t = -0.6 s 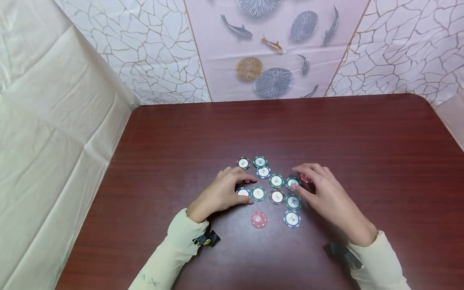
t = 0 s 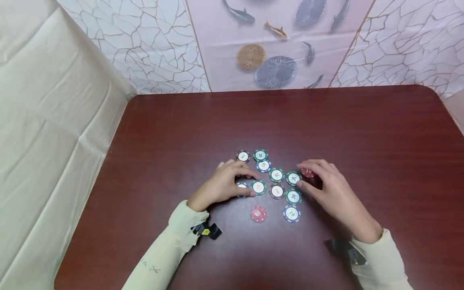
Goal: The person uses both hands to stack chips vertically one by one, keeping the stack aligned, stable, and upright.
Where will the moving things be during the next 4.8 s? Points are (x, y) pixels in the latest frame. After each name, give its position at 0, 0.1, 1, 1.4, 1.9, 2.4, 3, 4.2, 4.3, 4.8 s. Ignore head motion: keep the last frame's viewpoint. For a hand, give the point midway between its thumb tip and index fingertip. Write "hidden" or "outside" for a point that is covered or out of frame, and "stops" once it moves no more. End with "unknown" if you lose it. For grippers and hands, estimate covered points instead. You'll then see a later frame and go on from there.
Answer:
black and white poker chip: (277, 191) (277, 191) (277, 191) (277, 191) (278, 193) (277, 192) (278, 191) (262, 189) stops
right hand: (301, 175) (298, 176) (294, 182) (286, 193) (285, 193) (281, 192) (280, 191) (267, 186) stops

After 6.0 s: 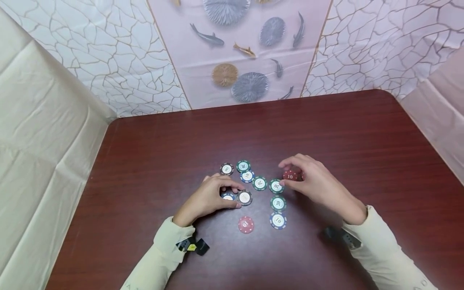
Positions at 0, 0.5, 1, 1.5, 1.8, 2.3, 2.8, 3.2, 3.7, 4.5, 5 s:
red poker chip: (308, 176) (308, 176) (309, 177) (309, 177) (308, 177) (304, 178) (301, 173) (296, 172) (277, 178) (257, 187) (249, 194)
right hand: (284, 175) (308, 174) (311, 176) (310, 177) (308, 177) (307, 178) (303, 174) (298, 172) (281, 179) (261, 187) (252, 193)

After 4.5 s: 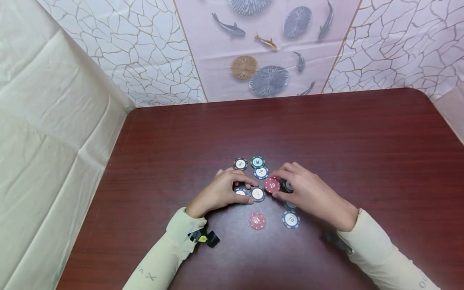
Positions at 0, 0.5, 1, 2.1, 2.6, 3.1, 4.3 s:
red poker chip: (272, 185) (263, 191) (259, 193) stops
right hand: (276, 185) (267, 191) (264, 191) (269, 187) (305, 175) (307, 179) (308, 180)

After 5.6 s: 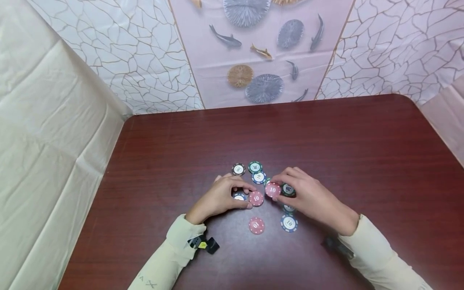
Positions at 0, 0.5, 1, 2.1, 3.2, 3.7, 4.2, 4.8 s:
red poker chip: (273, 189) (260, 196) (257, 197) stops
right hand: (277, 190) (264, 194) (261, 195) (261, 194) (293, 186) stops

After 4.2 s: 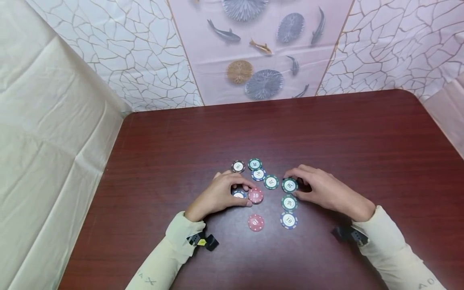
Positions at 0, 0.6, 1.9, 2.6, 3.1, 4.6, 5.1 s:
green and white poker chip: (289, 185) (291, 185) (280, 189) (277, 192) (279, 195) (260, 192) (257, 193)
right hand: (293, 185) (294, 185) (284, 189) (278, 193) (279, 195) (261, 192) (260, 193)

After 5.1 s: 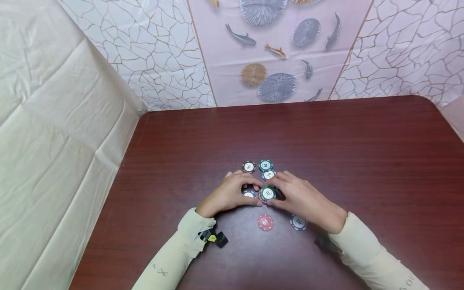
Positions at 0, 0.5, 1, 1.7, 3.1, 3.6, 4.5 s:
right hand: (271, 193) (269, 193) (271, 189) (284, 181) (283, 185) stops

